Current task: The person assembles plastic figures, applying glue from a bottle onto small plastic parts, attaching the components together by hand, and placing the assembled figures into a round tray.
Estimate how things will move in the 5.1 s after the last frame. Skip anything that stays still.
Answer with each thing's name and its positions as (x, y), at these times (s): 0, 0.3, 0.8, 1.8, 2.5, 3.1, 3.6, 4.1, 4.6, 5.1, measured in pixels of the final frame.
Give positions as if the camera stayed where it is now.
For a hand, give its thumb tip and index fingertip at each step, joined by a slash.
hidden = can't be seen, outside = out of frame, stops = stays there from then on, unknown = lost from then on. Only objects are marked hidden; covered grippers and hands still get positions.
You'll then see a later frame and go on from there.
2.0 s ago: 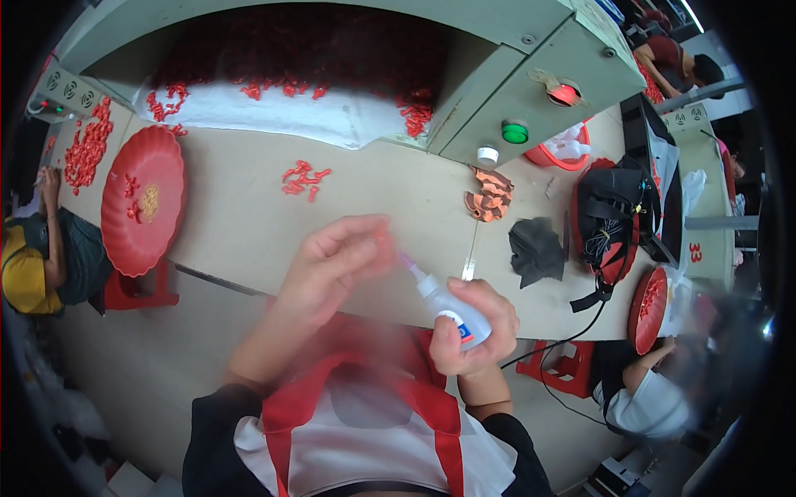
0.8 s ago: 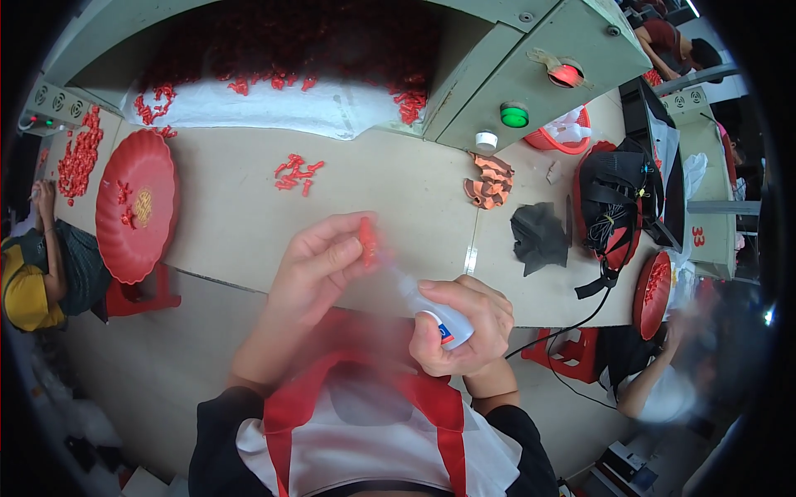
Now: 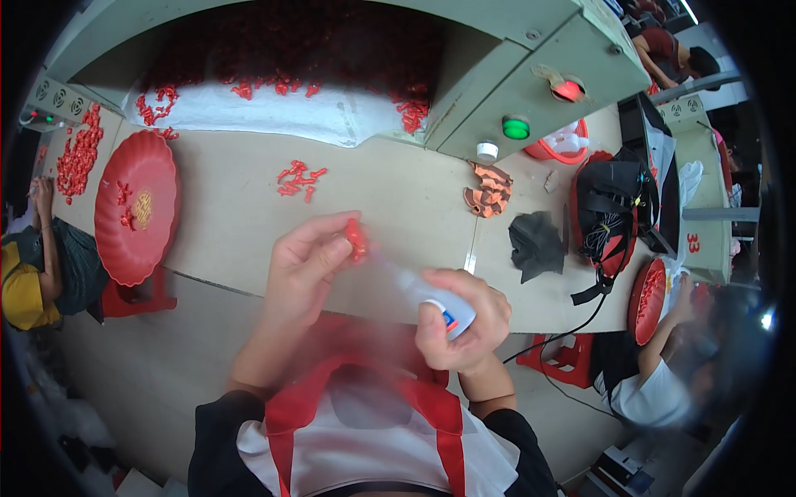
glue bottle with purple nozzle: (440, 306) (401, 165) (379, 110) (405, 308) (436, 291) (439, 266) (433, 267) (419, 314) stops
red plastic figure body: (356, 240) (309, 222) (298, 228) (375, 248) (371, 274) (369, 275) (348, 216) (347, 223) stops
left hand: (340, 241)/(352, 214) (295, 225)/(303, 197) (283, 228)/(293, 201) (365, 259)/(373, 240) (360, 281)/(378, 257) (348, 270)/(379, 261) (351, 237)/(349, 207) (354, 243)/(346, 213) stops
right hand: (426, 299)/(435, 273) (378, 174)/(384, 161) (368, 125)/(370, 108) (399, 287)/(397, 263) (398, 285)/(401, 273) (393, 282)/(400, 260) (420, 277)/(443, 240) (408, 307)/(416, 275) (408, 300)/(410, 272) (399, 302)/(402, 273)

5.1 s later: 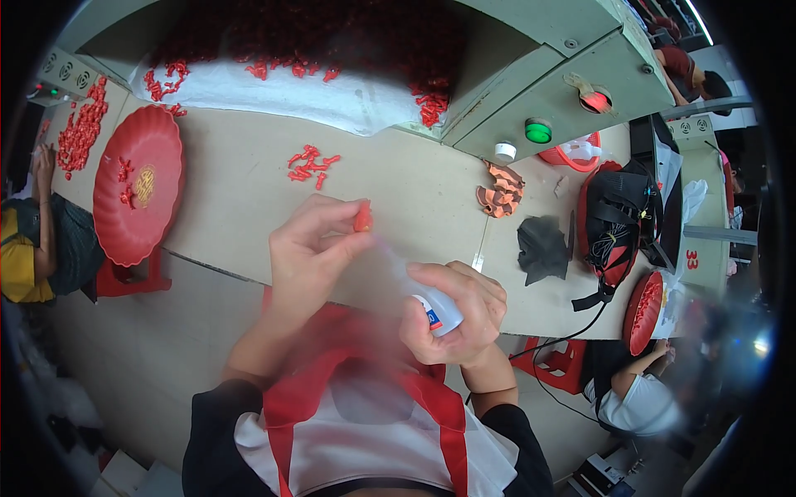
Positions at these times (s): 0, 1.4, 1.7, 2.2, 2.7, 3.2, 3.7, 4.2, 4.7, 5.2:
glue bottle with purple nozzle: (430, 306) (377, 152) (438, 223) (442, 277) (446, 257) (444, 251) (427, 262) (440, 268) stops
red plastic figure body: (362, 217) (283, 211) (343, 224) (382, 243) (376, 240) (377, 251) (378, 253) (373, 243) (370, 242) (359, 232)
small red plastic limb: hidden hidden (389, 224) (392, 243) hidden hidden hidden hidden hidden hidden
left hand: (366, 239)/(362, 207) (305, 230)/(300, 201) (358, 242)/(356, 208) (375, 247)/(375, 220) (378, 255)/(380, 221) (383, 269)/(380, 227) (362, 250)/(381, 236) (335, 217)/(380, 222) (332, 217)/(377, 221) (322, 204)/(369, 214)
right hand: (411, 297)/(418, 268) (352, 164)/(356, 162) (404, 224)/(396, 217) (401, 258)/(402, 246) (403, 251)/(403, 240) (397, 264)/(400, 253) (377, 267)/(390, 253) (392, 260)/(407, 246) (396, 261)/(410, 244) (405, 257)/(410, 243)

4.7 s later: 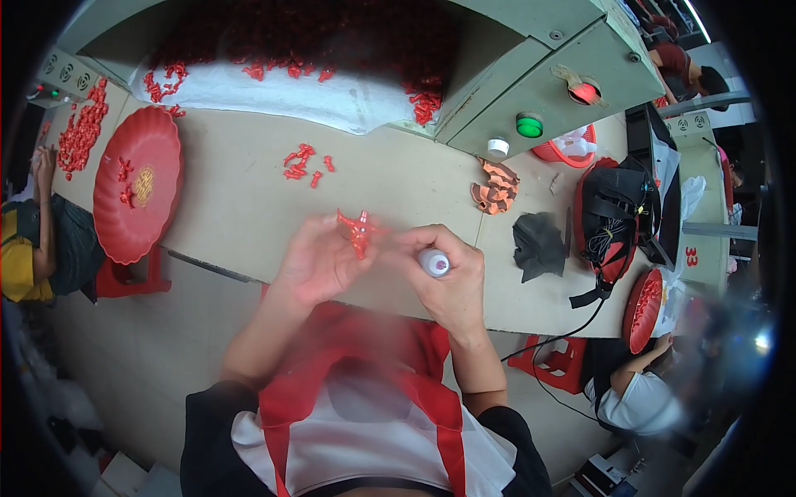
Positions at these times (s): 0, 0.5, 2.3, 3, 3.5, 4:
glue bottle with purple nozzle: (434, 262) (434, 260) (451, 279) (476, 286) (442, 315) (440, 311)
red plastic figure body: (361, 235) (351, 226) hidden (152, 181) stops
left hand: (326, 213)/(370, 217) (316, 201)/(363, 210) (256, 33)/(246, 27) (366, 218)/(388, 198) (354, 221)/(384, 211) (353, 221)/(381, 211)
right hand: (389, 256)/(403, 239) (398, 252)/(403, 238) (421, 264)/(427, 256) (458, 290)/(484, 254) (421, 307)/(436, 284) (422, 300)/(432, 278)

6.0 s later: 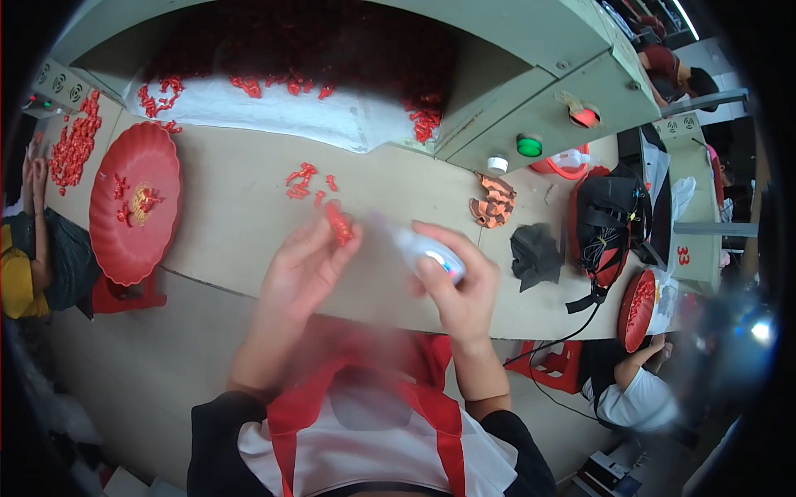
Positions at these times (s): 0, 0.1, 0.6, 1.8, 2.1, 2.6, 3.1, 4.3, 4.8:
glue bottle with purple nozzle: (429, 253) (401, 195) (361, 75) (470, 251) (471, 260) (451, 281) (449, 298) (438, 265) (468, 265)
red plastic figure body: (338, 225) (318, 221) (298, 227) (388, 245) (386, 247) (387, 244) (391, 256) (358, 281) (396, 268)
small red plastic limb: hidden hidden hidden (425, 240) (410, 252) (399, 250) hidden hidden hidden
left hand: (320, 224)/(342, 208) (299, 219)/(321, 202) (278, 227)/(293, 210) (371, 245)/(384, 227) (370, 245)/(383, 228) (374, 251)/(379, 231) (381, 268)/(386, 249) (347, 287)/(361, 261) (377, 267)/(405, 250)
right hand: (413, 268)/(423, 242) (382, 206)/(389, 180) (359, 81)/(371, 69) (435, 256)/(425, 236) (428, 259)/(422, 244) (411, 267)/(416, 259) (410, 274)/(420, 267) (408, 288)/(417, 276) (432, 265)/(441, 251)

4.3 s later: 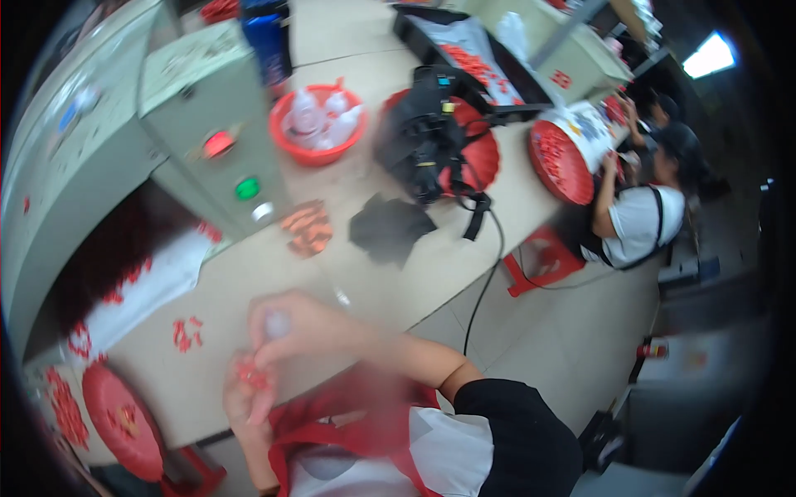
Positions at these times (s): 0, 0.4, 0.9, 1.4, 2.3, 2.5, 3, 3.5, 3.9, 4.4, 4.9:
glue bottle with purple nozzle: (276, 326) (310, 301) (299, 309) (292, 379) (289, 378) (288, 378) (238, 316) (219, 294) (282, 340) (288, 352) (287, 333)
red plastic figure body: (251, 373) (259, 348) (236, 333) (227, 344) (229, 345) (229, 345) (192, 378) (205, 374) (231, 357) (235, 360) (238, 355)
small red plastic limb: (197, 322) (197, 322) (197, 322) (197, 322) (197, 322) (197, 322) (197, 322) (209, 320) (236, 361) (240, 363) hidden
left hand: (243, 383)/(245, 357) (247, 357)/(256, 330) (245, 346)/(235, 322) (242, 356)/(220, 337) (244, 357)/(222, 338) (243, 358)/(222, 338) (202, 386)/(185, 370) (218, 384)/(197, 368) (245, 366)/(222, 348) (247, 366)/(225, 348) (257, 366)/(229, 344)
right hand: (265, 360)/(267, 346) (286, 323)/(286, 307) (302, 324)/(289, 292) (288, 379)/(265, 362) unknown

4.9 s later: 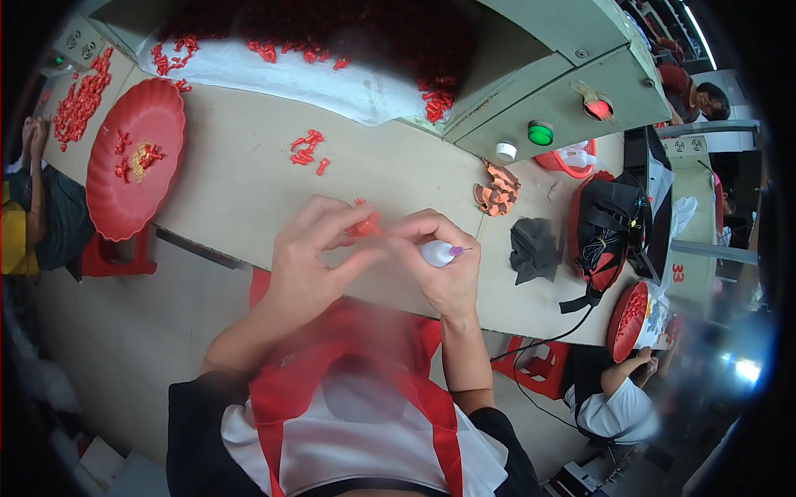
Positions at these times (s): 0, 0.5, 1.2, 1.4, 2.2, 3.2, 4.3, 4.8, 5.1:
glue bottle with purple nozzle: (438, 252) (434, 239) (503, 217) (471, 252) (423, 269) (490, 264) (437, 179) (523, 196) (498, 191)
red plastic figure body: (366, 225) (367, 236) (373, 231) (377, 238) hidden (385, 231) (400, 198) (411, 204) (413, 213)
orange and brown patterned cloth: (498, 190) (498, 190) (495, 189) (400, 200) (374, 232) (509, 185) (509, 185) (496, 176) (489, 176)
left hand: (370, 249)/(373, 208) (368, 260)/(376, 216) (341, 219)/(384, 218) (350, 227)/(385, 223) (395, 262)/(409, 243) (391, 255)/(398, 223) (391, 208)/(405, 186) (402, 223)/(423, 191) (406, 234)/(421, 199)
right hand: (394, 241)/(399, 233) (387, 257)/(398, 244) (487, 209)/(496, 211) (436, 234)/(442, 220) (399, 281)/(401, 264) (459, 249)/(469, 235) (429, 183)/(437, 175) (512, 185)/(524, 180) (495, 191)/(497, 184)

